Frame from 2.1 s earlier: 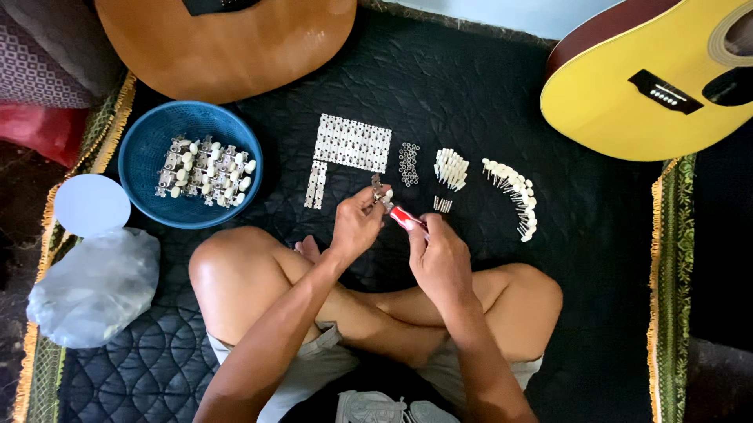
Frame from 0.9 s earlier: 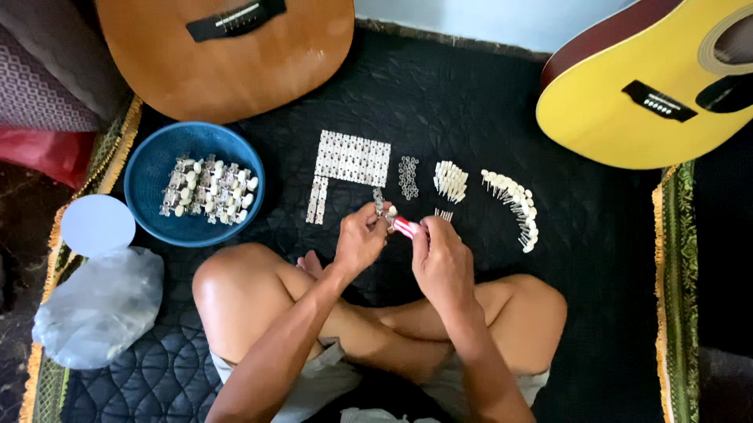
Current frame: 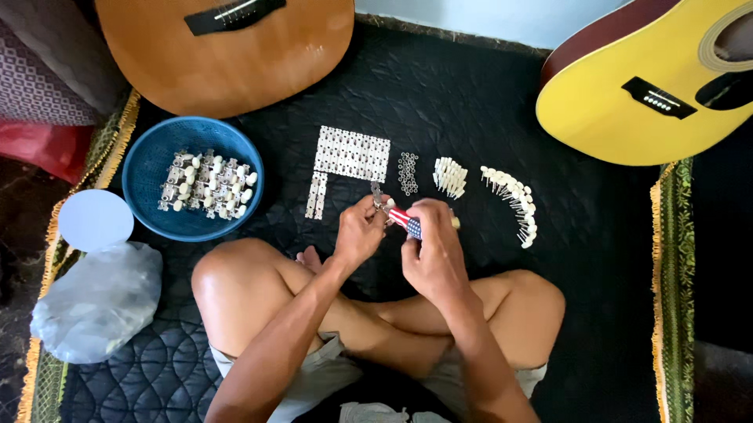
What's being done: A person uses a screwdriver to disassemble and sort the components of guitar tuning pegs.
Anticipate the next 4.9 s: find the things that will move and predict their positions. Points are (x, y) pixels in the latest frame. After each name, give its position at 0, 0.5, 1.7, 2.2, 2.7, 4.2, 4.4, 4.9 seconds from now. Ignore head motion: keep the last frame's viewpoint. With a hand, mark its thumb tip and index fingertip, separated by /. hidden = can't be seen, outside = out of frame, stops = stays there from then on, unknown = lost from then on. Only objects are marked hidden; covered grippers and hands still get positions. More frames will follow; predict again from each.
flag-patterned screwdriver: (411, 223) (409, 224) (414, 224) (397, 266) (396, 277) stops
metal tuning machine plate: (379, 201) (383, 204) (383, 207) (387, 211) (396, 215) (392, 218) (394, 217) (409, 233)
cream tuning knob with shaft: (389, 203) (391, 206) (393, 206) (398, 210) (409, 221) (400, 223) (402, 223) (419, 242)
small metal gear ring: hidden hidden hidden hidden (403, 221) (411, 195) (414, 195) hidden
left hand: (385, 211)/(393, 201) (384, 216)/(392, 203) (390, 211)/(394, 200) (395, 215)/(399, 203) (405, 228)/(409, 214) (396, 232)/(398, 218) (399, 232)/(402, 218) (416, 253)/(424, 237)
right hand: (406, 229)/(408, 210) (407, 225)/(418, 221) (416, 238)/(410, 236) (400, 271)/(406, 267) (409, 222)/(409, 214) (413, 196)/(415, 200) (416, 195)/(418, 202) (405, 233)/(403, 229)

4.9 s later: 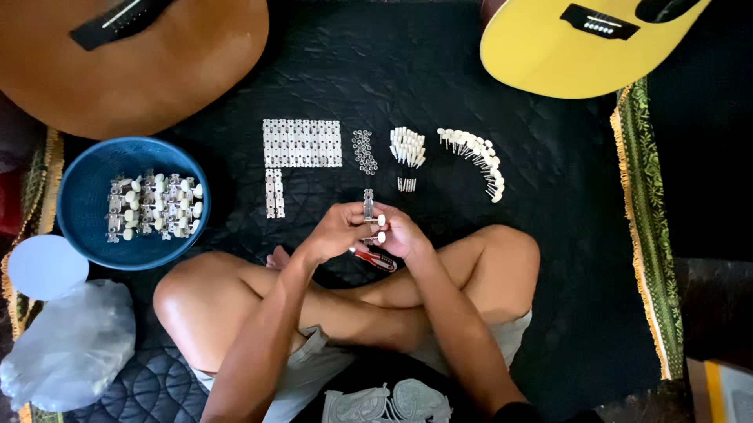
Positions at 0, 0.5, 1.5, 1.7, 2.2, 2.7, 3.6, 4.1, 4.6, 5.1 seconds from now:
metal tuning machine plate: (368, 213) (359, 201) (360, 203) (360, 203) (355, 198) (364, 210) (357, 201) (358, 201) (362, 201) (351, 190)
cream tuning knob with shaft: (380, 220) (370, 202) (371, 206) (370, 206) (367, 200) (375, 213) (511, 173) (500, 172) (502, 169) hidden
left hand: (379, 231)/(384, 213) (368, 225)/(369, 197) (365, 226)/(370, 205) (365, 225)/(370, 205) (365, 217)/(366, 198) (373, 223)/(377, 206) (364, 212)/(368, 200) (367, 211)/(369, 201) (374, 220)/(372, 197) (360, 207)/(359, 181)
right hand: (370, 213)/(366, 209) (430, 181)/(424, 178) (424, 181)/(422, 178) (426, 181)/(423, 178) (429, 181)/(430, 179) (373, 217)/(368, 210) (516, 172)/(515, 170) (504, 172)/(499, 168) (507, 169)/(504, 166) (370, 266)/(370, 253)

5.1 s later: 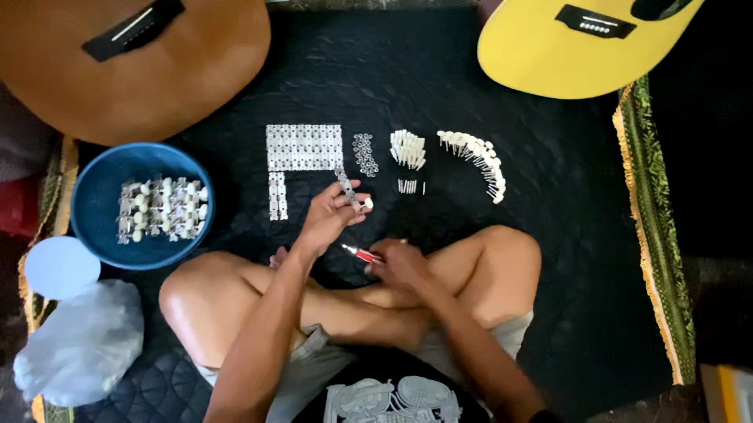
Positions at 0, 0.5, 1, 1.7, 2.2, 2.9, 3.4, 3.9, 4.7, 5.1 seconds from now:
flag-patterned screwdriver: (369, 256) (391, 224) (368, 225) (364, 229) (355, 229) (364, 214) (356, 213) (358, 209) (350, 203) (352, 203)
metal tuning machine plate: (349, 192) (332, 183) (327, 185) (327, 189) (328, 192) (336, 193) (332, 192) stops
left hand: (358, 209)/(358, 183) (335, 184)/(342, 179) (329, 182)/(340, 180) (334, 183)/(346, 183) (331, 190)/(340, 189) (343, 198)/(350, 190) (341, 200)/(347, 191) stops
right hand: (369, 267)/(370, 254) (384, 232)/(382, 218) (358, 234)/(359, 218) (361, 224)/(350, 223) (346, 236)/(348, 216) (351, 219)/(358, 207) (352, 211)/(365, 214) (351, 221)/(347, 208) (343, 212)/(334, 205) (351, 214)/(340, 200)

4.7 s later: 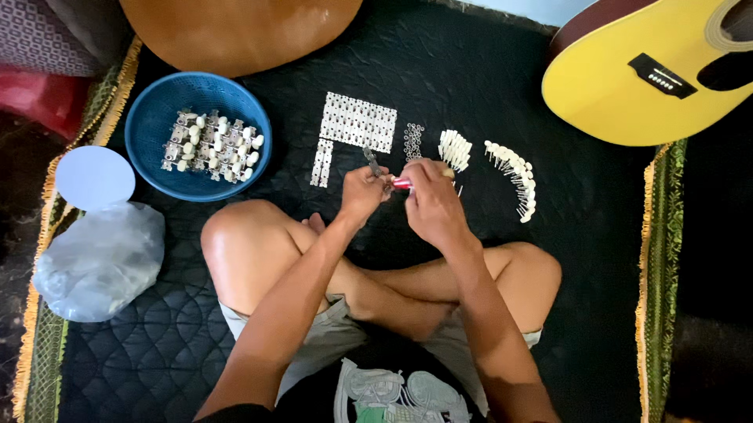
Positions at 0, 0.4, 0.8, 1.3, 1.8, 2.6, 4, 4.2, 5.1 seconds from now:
right hand: (406, 188)/(402, 179) (413, 192)/(408, 176) (407, 196)/(402, 176) (410, 176)/(424, 174) (409, 191)/(412, 174) (405, 186)/(407, 175) (400, 178)/(413, 176) (400, 195)/(406, 177) (404, 196)/(408, 182)

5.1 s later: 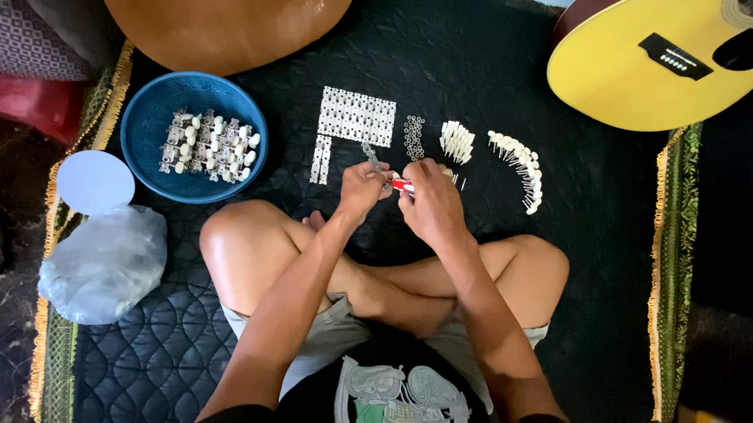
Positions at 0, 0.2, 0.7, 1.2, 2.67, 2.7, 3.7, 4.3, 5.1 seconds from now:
flag-patterned screwdriver: (404, 186) (408, 186) (427, 203) (412, 235) (421, 225) (421, 225) (421, 225) (421, 225) (432, 234)
metal tuning machine plate: (375, 165) (377, 165) (376, 163) (378, 165) (386, 168) (386, 168) (335, 141) (342, 142) (341, 148)
small metal gear ring: hidden hidden hidden (391, 185) (395, 181) (394, 181) (437, 170) (419, 165) (423, 166)
left hand: (386, 174)/(390, 168) (388, 175)/(390, 168) (383, 173)/(387, 163) (384, 177)/(389, 166) (390, 167)/(399, 169) (390, 167)/(398, 169) (338, 137)/(347, 134) (344, 137)/(354, 137) (345, 145)/(352, 144)
right hand: (403, 193)/(407, 179) (405, 193)/(414, 190) (421, 205)/(427, 200) (402, 233)/(406, 228) (395, 187)/(395, 184) (396, 186)/(395, 184) (438, 172)/(436, 171) (420, 166)/(419, 165) (405, 243)/(406, 231)

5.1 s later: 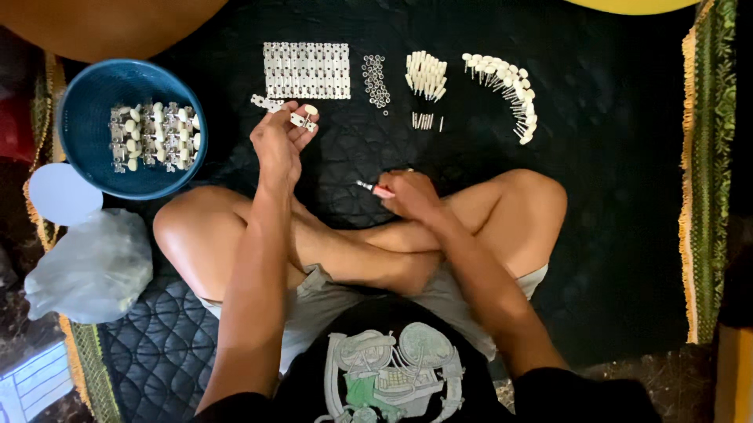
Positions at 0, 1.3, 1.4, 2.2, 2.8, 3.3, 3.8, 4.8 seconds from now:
metal tuning machine plate: (284, 112) (293, 113) (293, 114) (302, 114) (302, 115) (319, 119) (342, 139) (336, 132)
small metal pin: hidden hidden hidden hidden hidden hidden (361, 165) (445, 123)
left hand: (286, 108)/(296, 105) (292, 107)/(302, 104) (291, 107)/(303, 105) (296, 106)/(307, 102) (298, 107)/(308, 102) (320, 114)/(332, 110) (345, 134)/(358, 138) (340, 125)/(351, 129)
right hand: (383, 201)/(382, 188) (361, 190)/(366, 188) (369, 177)/(370, 179) (386, 118)/(388, 119) (385, 117)/(388, 120) (362, 119)/(360, 121) (356, 149)/(355, 151) (448, 120)/(443, 118)

